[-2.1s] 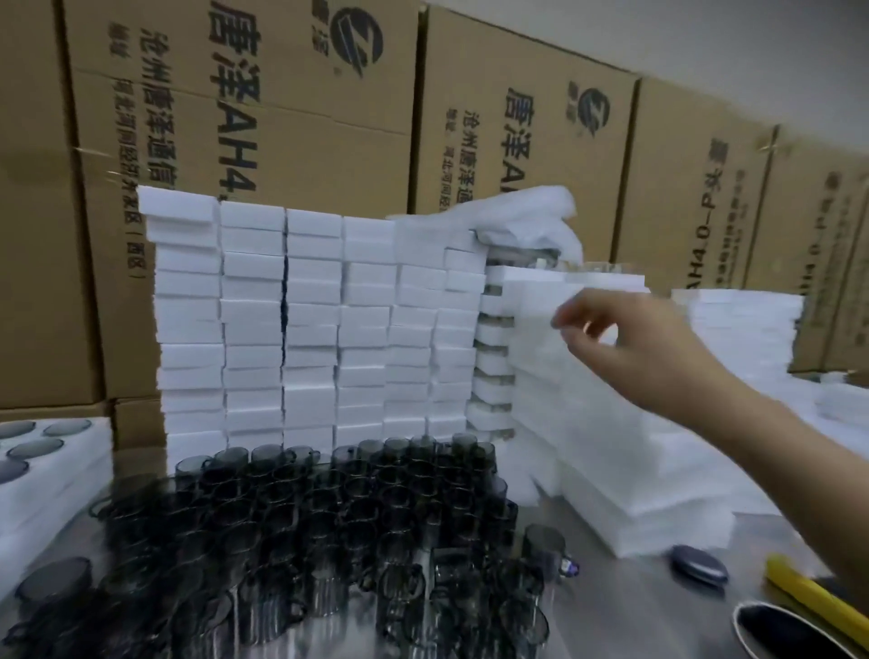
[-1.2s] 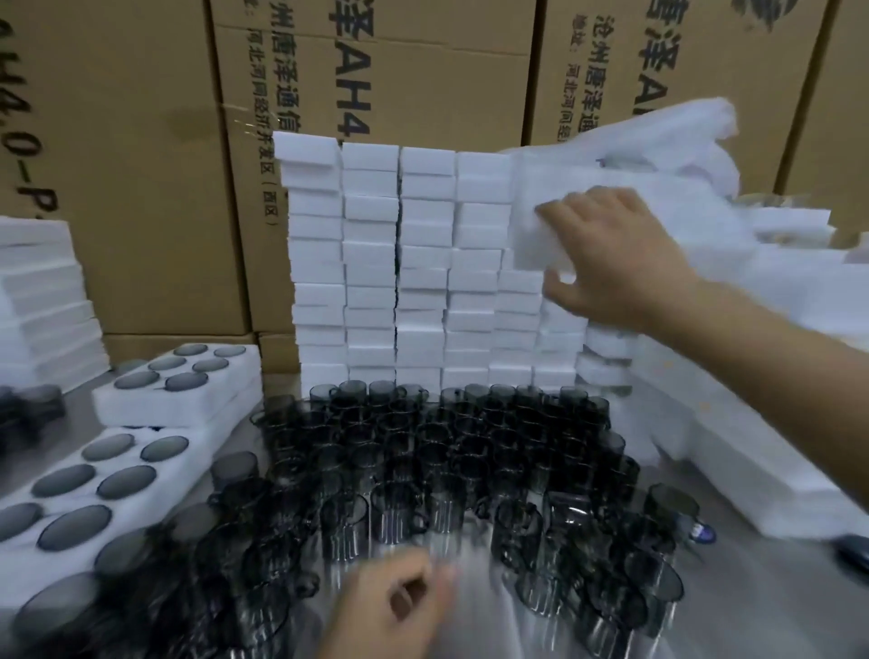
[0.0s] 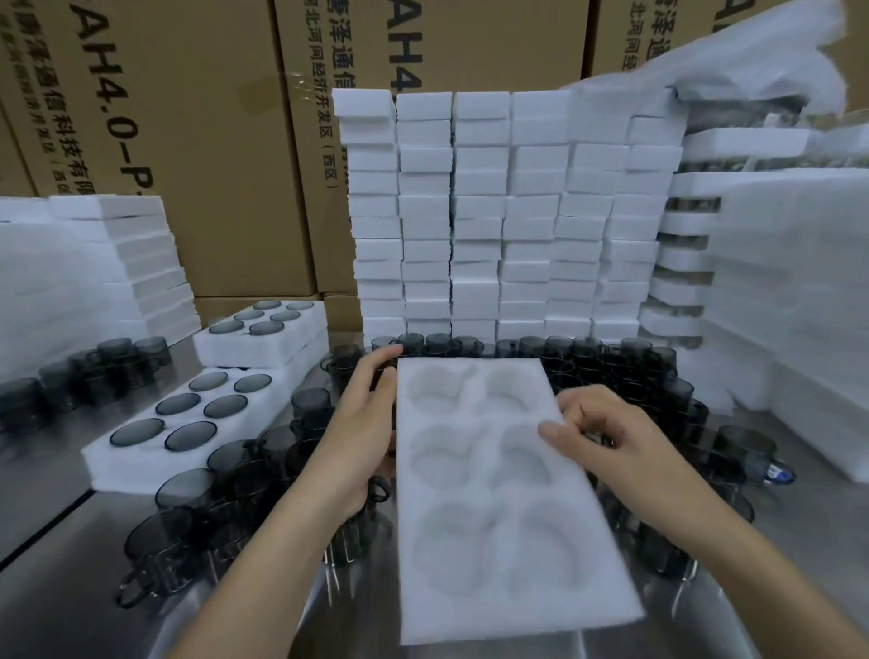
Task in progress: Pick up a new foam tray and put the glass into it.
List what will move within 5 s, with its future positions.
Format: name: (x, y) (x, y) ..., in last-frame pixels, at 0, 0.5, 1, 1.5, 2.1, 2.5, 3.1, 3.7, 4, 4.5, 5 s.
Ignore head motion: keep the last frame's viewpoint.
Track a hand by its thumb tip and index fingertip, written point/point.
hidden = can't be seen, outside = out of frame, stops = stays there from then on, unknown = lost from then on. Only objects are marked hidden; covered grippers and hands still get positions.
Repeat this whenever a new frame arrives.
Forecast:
white six-hole foam tray: (500, 496) (514, 572) (501, 574) (516, 557) (525, 553) (526, 565) stops
smoky glass cup with handle: (665, 546) (665, 546) (665, 546) (665, 546) (665, 546) (665, 546) (665, 546) (681, 542) (616, 435) (496, 405) (461, 348)
left hand: (398, 357)/(411, 347) (446, 427)/(436, 440) (424, 457)/(421, 457) (440, 421)/(433, 428) (512, 477)/(491, 461) (486, 477)/(489, 460) (487, 478)/(489, 463) (488, 477)/(492, 461) (519, 462)/(521, 411) (493, 421)/(487, 363) (481, 379)/(434, 328)
right hand: (544, 424)/(575, 452) (559, 439)/(584, 445) (535, 469)/(542, 469) (533, 477)/(535, 465) (534, 475)/(543, 471) (612, 411)/(605, 427) (618, 458)/(622, 464) (662, 504)/(663, 504) (621, 399)/(626, 404) (527, 429)/(527, 396) (514, 446)/(496, 419)

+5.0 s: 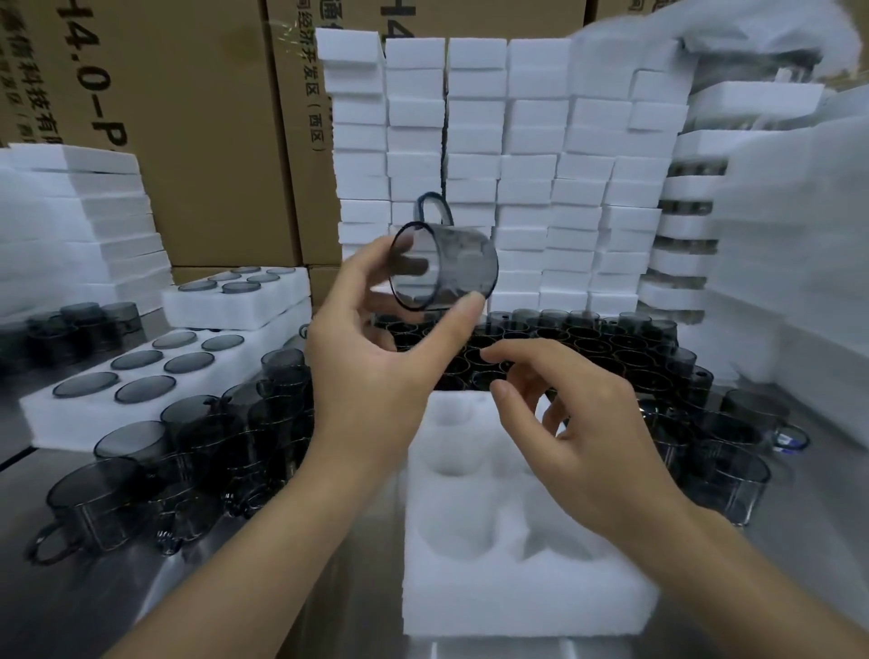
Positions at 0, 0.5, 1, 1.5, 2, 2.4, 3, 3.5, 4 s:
smoky glass cup with handle: (444, 265) (396, 252) (481, 325) (510, 341) (526, 361) (509, 356) (505, 358) (493, 373) (452, 393)
left hand: (466, 302)/(414, 248) (372, 251)/(450, 275) (471, 330)/(486, 329) (471, 370)/(494, 305) (492, 401)/(521, 318) (490, 385)/(503, 312) (487, 387)/(504, 310) (501, 376)/(500, 319) (457, 408)/(465, 347)
right hand: (504, 385)/(483, 356) (504, 389)/(483, 370) (510, 376)/(535, 290) (520, 379)/(543, 312) (505, 400)/(517, 336) (512, 396)/(516, 321) (508, 388)/(524, 310) (510, 373)/(511, 333) (534, 405)/(513, 386)

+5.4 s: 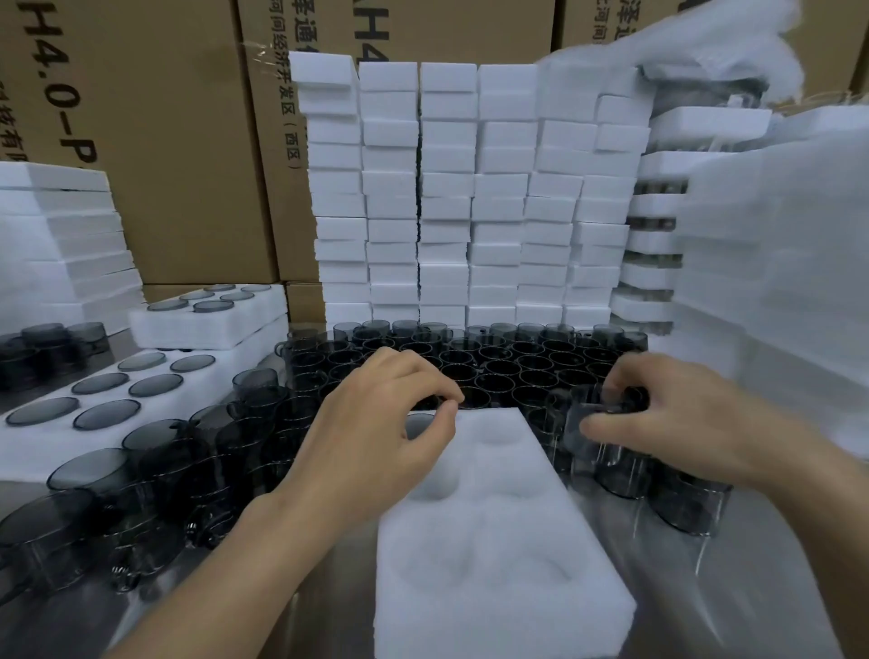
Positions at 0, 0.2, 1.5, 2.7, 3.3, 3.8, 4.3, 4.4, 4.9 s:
smoky glass cup with handle: (595, 427) (551, 353) (445, 327) (471, 336) (479, 345) (497, 396) (492, 419) stops
left hand: (449, 398)/(461, 395) (461, 399)/(459, 316) (424, 331)/(446, 354) (434, 326)/(447, 323) (439, 331)/(447, 316) (453, 398)/(467, 394) (447, 419)/(469, 418) (440, 426)/(471, 417) (440, 427)/(477, 416)
right hand: (584, 428)/(603, 407) (547, 391)/(544, 318) (459, 407)/(512, 281) (491, 359)/(484, 341) (506, 361)/(482, 332) (480, 412)/(503, 347) (493, 431)/(487, 368) (492, 423)/(487, 364) (492, 403)/(494, 381)

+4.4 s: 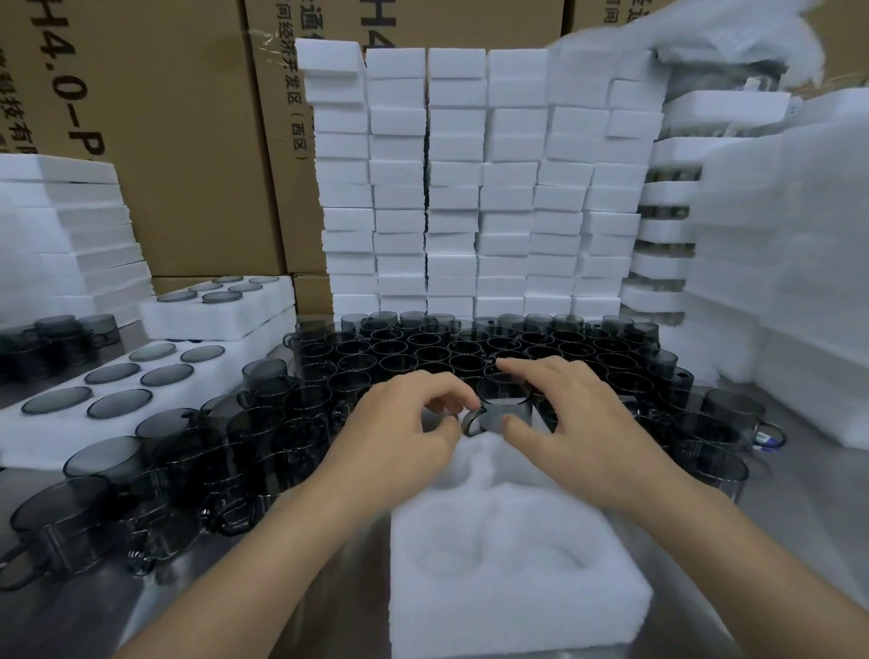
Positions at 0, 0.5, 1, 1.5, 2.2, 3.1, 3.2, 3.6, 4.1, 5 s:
smoky glass cup with handle: hidden hidden hidden (638, 454) (508, 358) (434, 273) (430, 272) (468, 280) (483, 284) (473, 296)
left hand: (450, 414)/(481, 405) (450, 416)/(487, 404) (450, 404)/(471, 426) (424, 391)/(444, 416) (476, 389)/(482, 325) (438, 323)/(447, 334) (436, 322)/(446, 329) (459, 329)/(478, 339) (478, 330)/(505, 350) (470, 336)/(471, 342)
right hand: (502, 411)/(497, 352) (503, 392)/(503, 370) (503, 403)/(505, 382) (614, 451)/(620, 395) (516, 394)/(502, 327) (513, 363)/(525, 307) (509, 367)/(514, 314) (500, 342)/(495, 304) (481, 359)/(484, 360) (482, 360)/(510, 315)

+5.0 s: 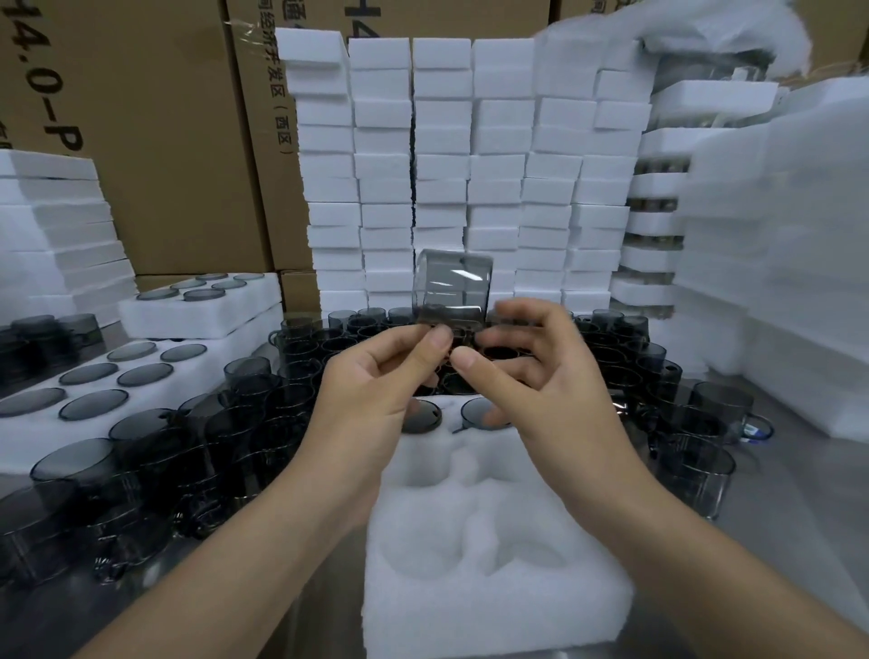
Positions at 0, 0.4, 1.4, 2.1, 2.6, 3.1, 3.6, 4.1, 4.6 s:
smoky glass cup with handle: (452, 289) (477, 289) (444, 322) (470, 414) (509, 433) (499, 447) (504, 456) (517, 459) (501, 460)
left hand: (449, 330)/(451, 336) (416, 311)/(446, 322) (417, 299)/(440, 305) (497, 422)/(461, 390) (482, 414)/(479, 416) (487, 443)/(472, 443) (490, 427)/(488, 420) (492, 453)/(486, 451) (472, 416)/(451, 442)
right hand: (461, 355)/(492, 308) (498, 312)/(478, 313) (490, 320)/(443, 346) (456, 384)/(450, 381) (503, 388)/(475, 408) (486, 392)/(489, 420) (488, 404)/(477, 367) (488, 402)/(485, 365) (592, 397)/(580, 352)

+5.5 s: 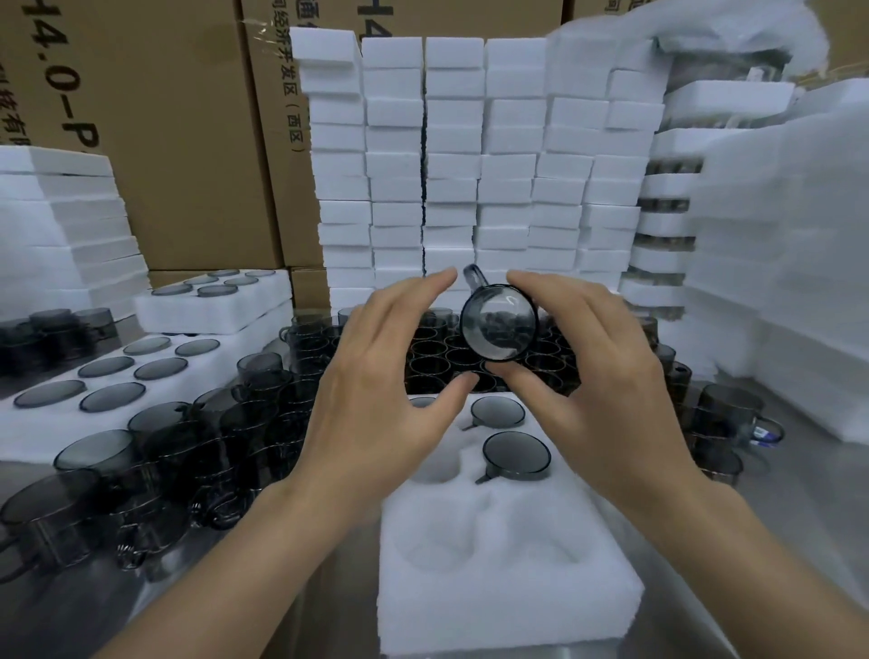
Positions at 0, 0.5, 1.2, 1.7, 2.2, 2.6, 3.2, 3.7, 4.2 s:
smoky glass cup with handle: (498, 321) (493, 321) (485, 330) (473, 335) (473, 353) (468, 374) (524, 475) (546, 503) (551, 509)
left hand: (467, 374)/(447, 276) (470, 365)/(438, 267) (479, 368)/(452, 284) (481, 374)/(463, 289) (485, 364)/(470, 305) (472, 371)/(464, 366) (431, 315)/(441, 338) (438, 324)/(465, 353) (448, 334)/(472, 362)
right hand: (502, 358)/(522, 278) (492, 358)/(523, 273) (526, 332)/(510, 327) (499, 370)/(477, 335) (477, 383)/(468, 346) (494, 387)/(468, 336) (511, 450)/(479, 425) (565, 505)/(503, 464) (568, 531)/(507, 474)

